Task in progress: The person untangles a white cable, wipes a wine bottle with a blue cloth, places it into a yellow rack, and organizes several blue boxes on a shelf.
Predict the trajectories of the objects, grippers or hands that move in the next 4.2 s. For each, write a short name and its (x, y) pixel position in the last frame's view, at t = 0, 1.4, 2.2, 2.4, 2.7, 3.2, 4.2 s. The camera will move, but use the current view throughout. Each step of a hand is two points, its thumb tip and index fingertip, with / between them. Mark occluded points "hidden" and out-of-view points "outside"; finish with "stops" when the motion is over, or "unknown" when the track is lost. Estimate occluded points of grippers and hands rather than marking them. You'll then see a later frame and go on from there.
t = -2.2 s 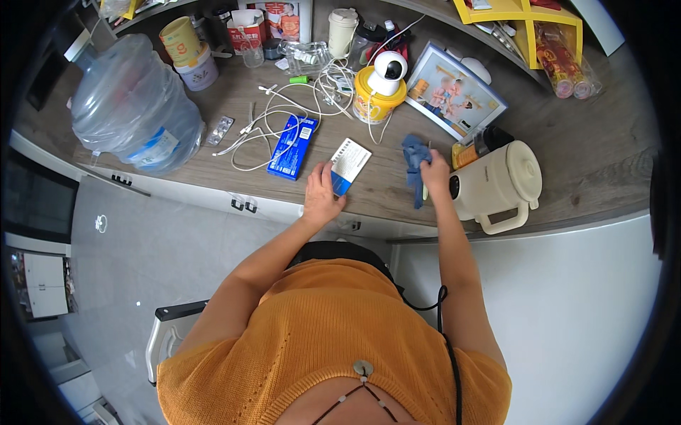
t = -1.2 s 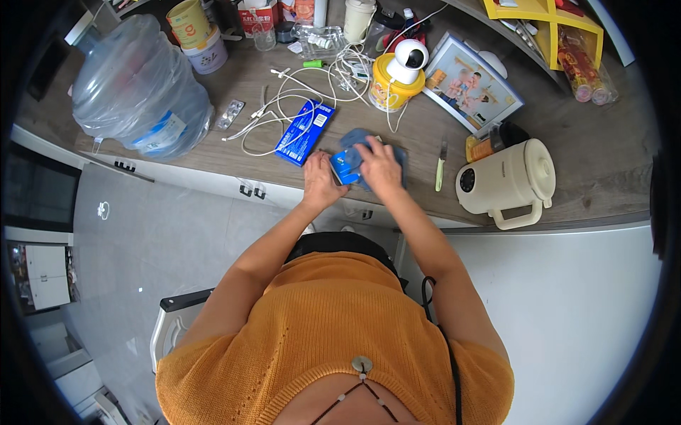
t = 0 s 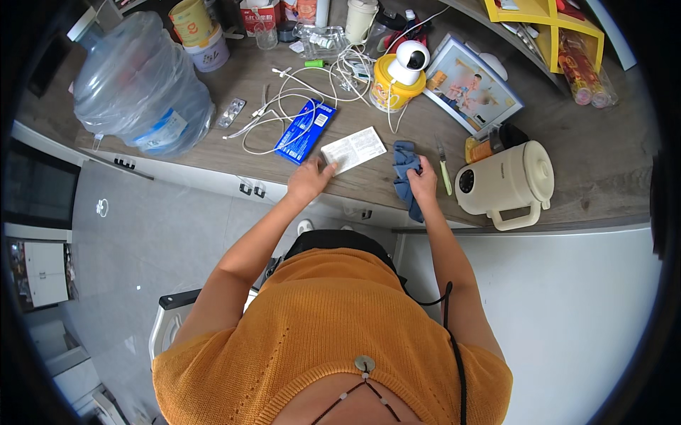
dark blue box: (305, 131) (305, 128) (331, 139) (359, 154) (377, 154) (364, 153) (325, 167)
blue cloth: (405, 173) (406, 169) (415, 173) (401, 161) (355, 168) (411, 173) (408, 174)
left hand: (338, 167)/(321, 162) (311, 171)/(304, 151) (314, 172)/(290, 140) (338, 181)/(323, 141) (345, 185)/(336, 145) (342, 178)/(329, 145) (296, 141)/(334, 135)
right hand: (410, 169)/(415, 158) (412, 175)/(410, 157) (421, 170)/(424, 156) (408, 171)/(408, 152) (363, 181)/(353, 163) (419, 172)/(420, 157) (415, 177)/(416, 162)

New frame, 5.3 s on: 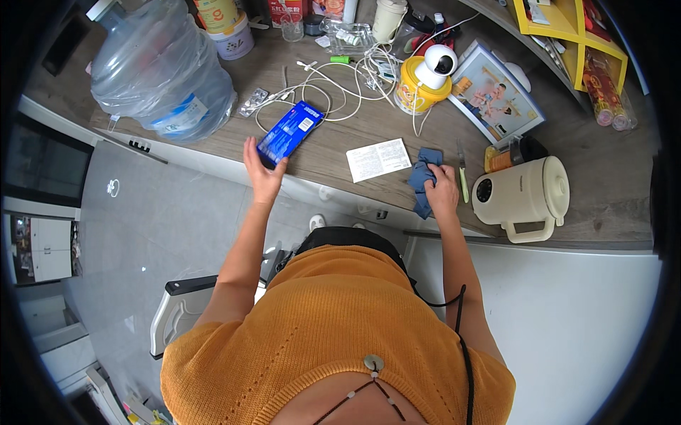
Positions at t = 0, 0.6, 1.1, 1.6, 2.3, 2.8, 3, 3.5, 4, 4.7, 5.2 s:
white and blue medicine box: (379, 160) (385, 158) (394, 205) (393, 204) (390, 184) (389, 184) (353, 162) stops
dark blue box: (289, 134) (290, 134) (290, 134) (290, 134) (297, 129) (270, 126) (257, 141) (257, 138) (297, 131) (337, 124) (315, 115)
blue cloth: (424, 178) (423, 178) (434, 167) (434, 168) (440, 172) (439, 169) (424, 177) (402, 159) (386, 151) (384, 152) (397, 143)
left hand: (283, 156)/(255, 138) (374, 179)/(371, 146) (365, 162)/(364, 154) (364, 190)/(355, 201) (303, 155)/(282, 124) (269, 160)/(242, 134) (258, 173)/(230, 152) (260, 168)/(232, 148) (290, 162)/(267, 134) (321, 154)/(306, 121) (297, 145)/(289, 108)
right hand: (431, 181)/(431, 166) (430, 183)/(431, 167) (398, 182)/(403, 160) (391, 184)/(395, 172) (402, 165)/(408, 155) (404, 167)/(409, 154) (421, 175)/(430, 161) (391, 174)/(407, 151) (391, 159)/(392, 141) (395, 158)/(394, 144) (407, 146)/(413, 133)

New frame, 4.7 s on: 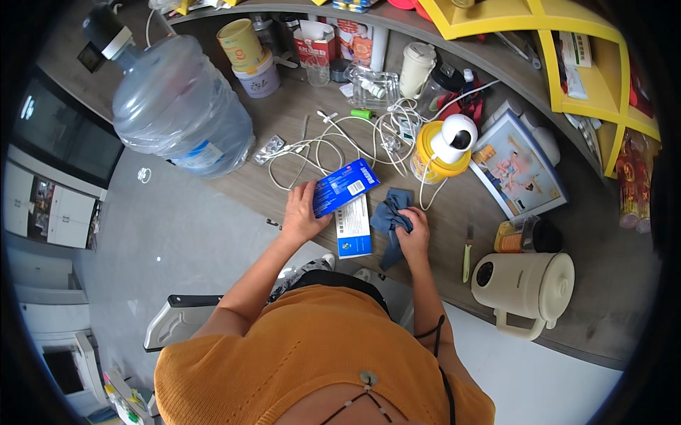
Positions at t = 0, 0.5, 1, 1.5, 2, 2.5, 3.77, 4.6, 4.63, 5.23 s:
white and blue medicine box: (353, 226) (353, 226) (353, 226) (353, 226) (353, 226) (353, 226) (353, 226) (350, 212) (349, 213) (343, 217)
dark blue box: (345, 188) (321, 179) (372, 234) (405, 335) (326, 367) (282, 393) hidden hidden hidden hidden
blue cloth: (390, 219) (397, 217) (389, 280) (395, 365) (294, 381) (275, 381) (366, 221) (405, 247) (408, 246) (566, 109)
left hand: (326, 215)/(314, 180) (303, 203)/(299, 166) (343, 235)/(367, 202) (378, 317)/(416, 309) (318, 348)/(346, 350) (300, 359)/(323, 365) (338, 222)/(338, 214) (349, 239)/(362, 207) (350, 237)/(362, 205) (376, 188)/(379, 159)
right hand: (401, 226)/(403, 212) (409, 221)/(418, 209) (402, 288)/(417, 279) (398, 372)/(409, 372) (291, 390)/(298, 394) (269, 389)/(275, 394) (370, 238)/(378, 223) (421, 247)/(418, 236) (424, 245)/(421, 235) (571, 108)/(579, 94)

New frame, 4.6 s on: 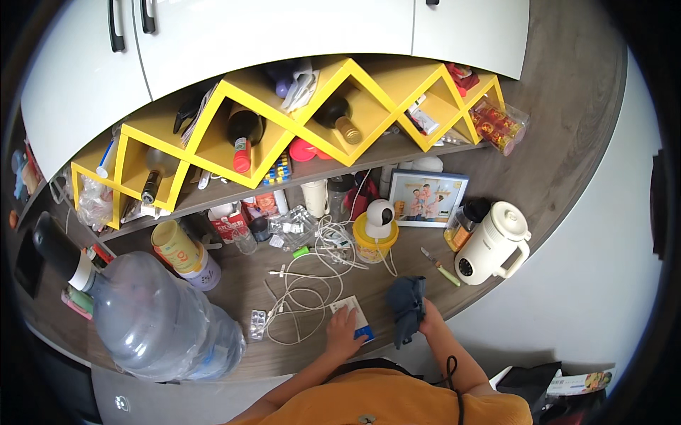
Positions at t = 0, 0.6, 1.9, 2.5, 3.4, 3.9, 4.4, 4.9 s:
blue cloth: (405, 305) (435, 149) (409, 100) (409, 100) (409, 100) (400, 88) (387, 81) (370, 79)
knife with pale green handle: (441, 268) (441, 268) (441, 268) (436, 266) (461, 129) (420, 97) (414, 83) (377, 73)
left hand: (365, 336)/(354, 309) (361, 288)/(349, 270) (325, 122)/(325, 86) (319, 129)/(322, 88) (320, 132)/(322, 89) stops
right hand: (414, 294)/(406, 291) (436, 144)/(434, 129) (441, 257)/(439, 246) (441, 279)/(442, 273) (475, 160)/(474, 138) (432, 106)/(429, 105) (421, 92)/(419, 90) (377, 75)/(372, 77)

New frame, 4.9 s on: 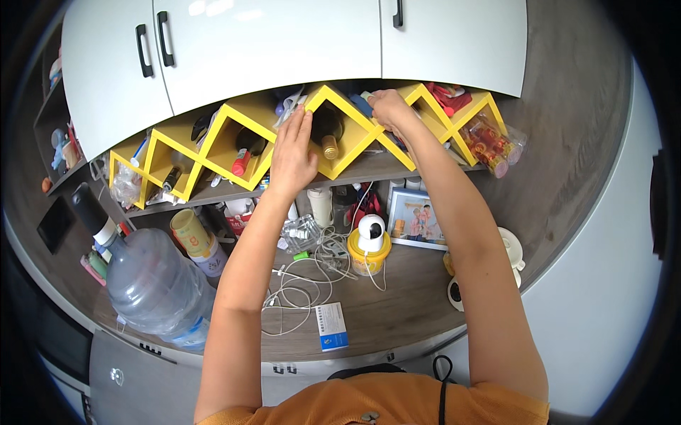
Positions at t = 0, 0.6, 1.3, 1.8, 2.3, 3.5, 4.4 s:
blue cloth: (360, 102) (359, 98) (354, 98) (351, 104) (361, 101) (378, 101) (373, 109)
knife with pale green handle: (366, 96) (376, 114) (357, 96) (361, 99) (367, 101) hidden (386, 116)
right hand: (367, 97)/(366, 100) (394, 125)/(387, 111) (367, 100)/(360, 98) (375, 112)/(368, 95) (380, 115)/(376, 112) (406, 111)/(404, 104) (408, 126)/(405, 121)

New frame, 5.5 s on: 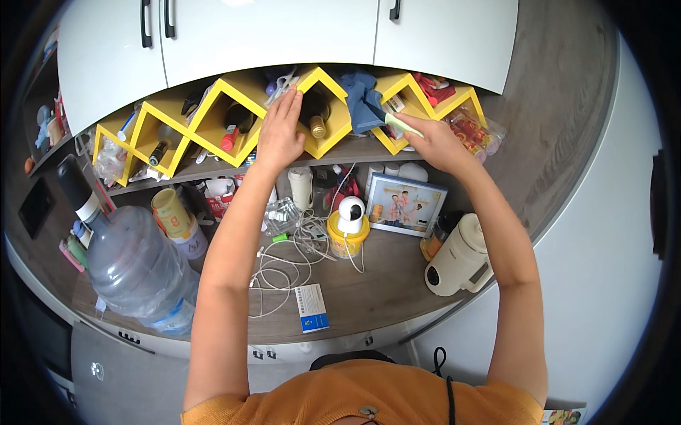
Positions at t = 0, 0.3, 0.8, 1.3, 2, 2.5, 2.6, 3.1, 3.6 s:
white and blue medicine box: (312, 308) (312, 308) (312, 308) (312, 308) (312, 308) (312, 308) (312, 308) (311, 307) (324, 295)
blue cloth: (362, 100) (363, 100) (364, 107) (394, 149) (390, 272) (379, 275) stops
knife with pale green handle: (388, 118) (397, 126) (406, 148) (441, 210) (418, 272) (405, 279) stops
left hand: (295, 131)/(299, 93) (295, 130)/(299, 92) (329, 120)/(338, 87) (369, 141)/(370, 138) (368, 276)/(366, 266) (316, 320)/(317, 310) (305, 323)/(304, 314) (308, 332)/(301, 323) (329, 331)/(327, 318)
right hand: (406, 132)/(394, 108) (412, 144)/(402, 130) (425, 166)/(408, 151) (448, 216)/(435, 201) (425, 279)/(422, 271) (408, 288)/(411, 278) (406, 284)/(409, 277) (330, 319)/(331, 310) (348, 304)/(347, 291)

